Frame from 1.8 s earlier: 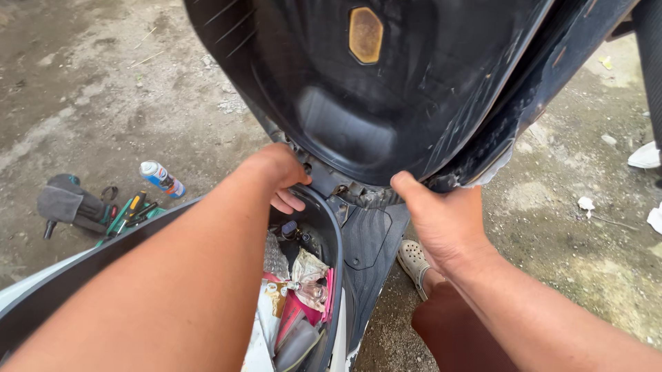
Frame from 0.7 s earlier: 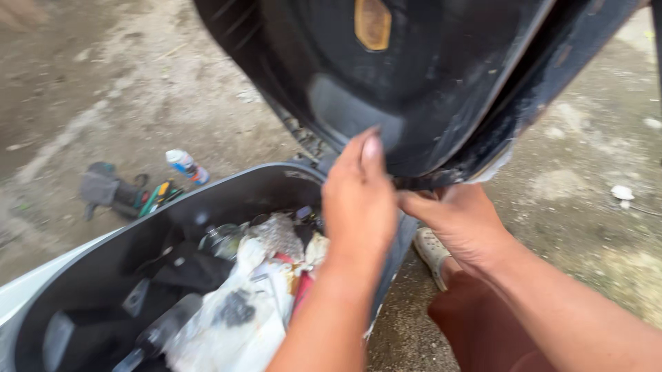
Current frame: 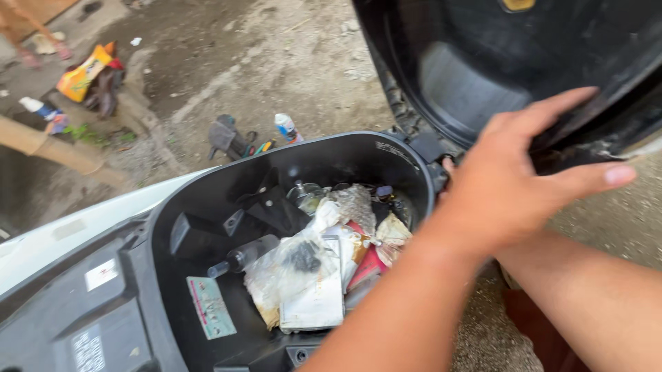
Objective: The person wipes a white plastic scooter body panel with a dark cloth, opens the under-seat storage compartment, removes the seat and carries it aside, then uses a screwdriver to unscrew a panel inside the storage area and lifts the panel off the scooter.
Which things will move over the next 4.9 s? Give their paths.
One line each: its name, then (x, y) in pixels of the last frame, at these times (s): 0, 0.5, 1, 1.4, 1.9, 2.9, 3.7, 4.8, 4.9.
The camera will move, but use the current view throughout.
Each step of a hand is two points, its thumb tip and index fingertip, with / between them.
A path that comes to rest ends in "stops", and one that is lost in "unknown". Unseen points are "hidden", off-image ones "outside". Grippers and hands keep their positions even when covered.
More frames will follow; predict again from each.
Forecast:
black scooter seat: (512, 57) (522, 57) (498, 67) (476, 60) (474, 64) (468, 67) (467, 72) (447, 82) (449, 90)
left hand: (616, 178)/(577, 102) (594, 173)/(586, 96) (554, 143)/(538, 89) (543, 148)/(523, 93) (541, 145)/(518, 95) (534, 141)/(513, 95) (531, 147)/(505, 97) (436, 164)/(460, 152) (439, 156)/(466, 138)
right hand: (453, 163)/(451, 170) (448, 165)/(450, 170) (461, 170)/(448, 178) (470, 173)/(456, 180) (471, 166)/(455, 172) (466, 161)/(452, 176) (432, 171)/(424, 189) (451, 167)/(439, 168) (467, 166)/(456, 161)

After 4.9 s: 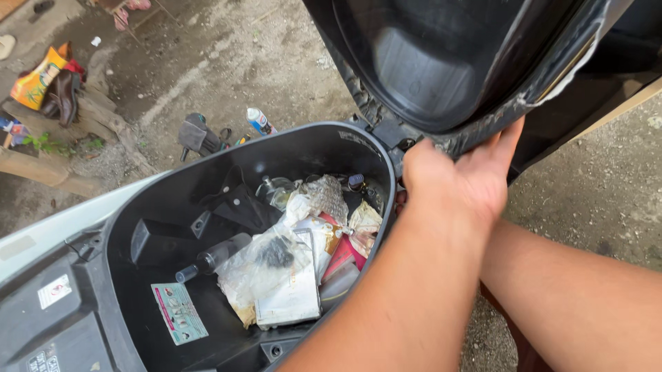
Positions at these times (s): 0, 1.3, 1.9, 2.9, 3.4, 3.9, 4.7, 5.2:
black scooter seat: (455, 46) (452, 48) (430, 49) (439, 39) (444, 28) (444, 22) outside outside
metal hinge pin: hidden hidden hidden hidden hidden hidden (414, 186) (275, 189)
left hand: (440, 127)/(474, 105) (459, 110)/(468, 95) (444, 107)/(459, 89) (452, 95)/(476, 83) (462, 99)/(478, 82) (454, 101)/(478, 75) (425, 177)/(445, 201) (308, 187)/(316, 174)
right hand: (475, 137)/(463, 132) (416, 153)/(418, 171) (425, 156)/(429, 174) (418, 158)/(428, 172) (416, 158)/(430, 168) (458, 205)/(457, 189) (492, 217)/(482, 225) (538, 115)/(483, 154)

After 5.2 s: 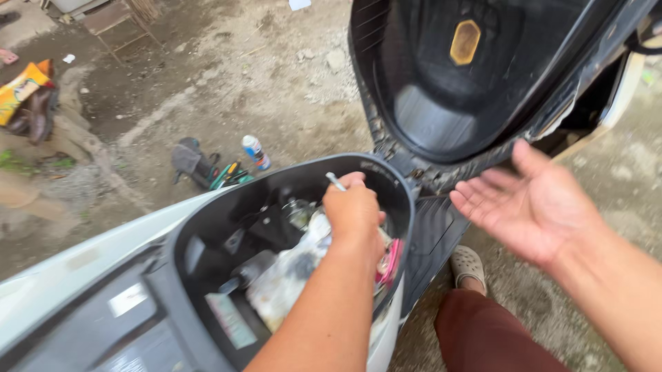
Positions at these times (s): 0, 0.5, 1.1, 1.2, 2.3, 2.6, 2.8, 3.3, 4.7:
black scooter seat: (476, 62) (506, 33) outside outside (37, 100) (6, 99) outside outside (39, 182)
metal hinge pin: (336, 182) (325, 148) (214, 46) (193, 73) (83, 197) outside outside outside (77, 66)
left hand: (363, 182)/(366, 174) (343, 148)/(353, 148) outside outside/(202, 7) (61, 166)/(70, 168) outside outside outside outside
right hand: (515, 148)/(480, 168) (511, 116)/(440, 172) (409, 109)/(371, 101) (384, 112)/(337, 94) (294, 6)/(256, 21) (261, 16)/(250, 60) (223, 48)/(242, 90) (199, 111)/(244, 118) (78, 63)/(111, 73)

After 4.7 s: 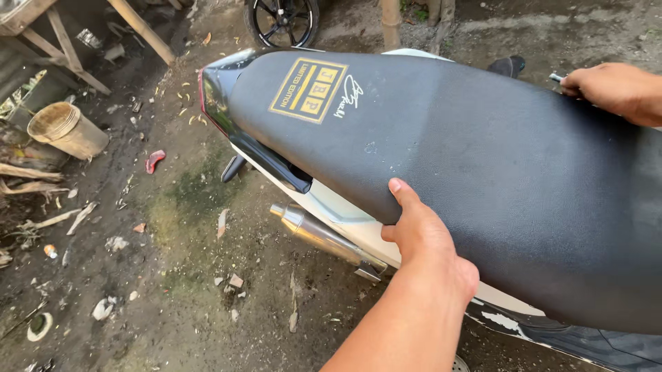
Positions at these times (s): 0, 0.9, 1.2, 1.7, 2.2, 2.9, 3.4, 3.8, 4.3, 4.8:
black scooter seat: (465, 165) (380, 163) (326, 131) (220, 114) (183, 101) (157, 81) (280, 106) (433, 73) outside outside
metal hinge pin: (556, 79) (519, 78) (454, 69) (294, 36) (248, 12) (233, 2) (352, 42) (603, 118) outside outside
left hand: (391, 183)/(384, 240) (266, 196)/(287, 194) (218, 162)/(254, 170) (133, 144)/(169, 176) (106, 134)/(139, 166) (99, 141)/(141, 167) (218, 143)/(258, 159) (358, 74)/(382, 106) outside/(623, 59) outside
right hand: (566, 82)/(569, 100) (453, 140)/(527, 110) (392, 135)/(468, 106) (263, 94)/(316, 68) (232, 94)/(270, 37) (221, 88)/(245, 19) (313, 121)/(351, 61) (458, 165)/(582, 152) (615, 224)/outside outside

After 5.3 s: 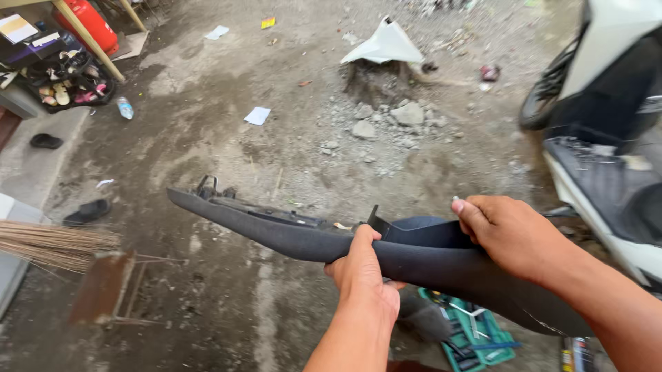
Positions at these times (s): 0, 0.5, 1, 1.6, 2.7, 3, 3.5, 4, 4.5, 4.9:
black scooter seat: (378, 251) (316, 102) (295, 28) outside (377, 62) (377, 67) (379, 71) (374, 65) stops
metal hinge pin: (456, 202) (384, 96) (359, 38) hidden (367, 118) (367, 121) (381, 132) (386, 152) stops
left hand: (375, 230)/(344, 248) (328, 111)/(310, 129) (309, 65)/(304, 66) (335, 45)/(336, 37) (364, 92)/(370, 85) (365, 96)/(370, 95) (363, 92)/(365, 85) (381, 124)/(389, 125) (387, 133)/(388, 134) (384, 137)/(391, 140)
right hand: (453, 205)/(470, 228) (389, 118)/(393, 124) (367, 59)/(374, 64) (339, 73)/(350, 74) (362, 132)/(369, 131) (361, 134)/(369, 134) (381, 144)/(385, 143) (387, 161)/(397, 168) (389, 167)/(398, 172) (386, 167)/(395, 174)

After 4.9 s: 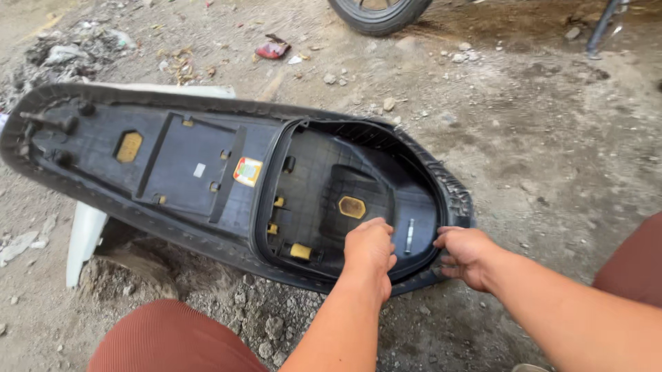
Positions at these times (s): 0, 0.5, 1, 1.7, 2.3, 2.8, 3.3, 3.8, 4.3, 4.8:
left hand: (393, 229)/(391, 216) (529, 224)/(515, 206) unknown
right hand: (436, 243)/(437, 230) outside/(590, 181) unknown

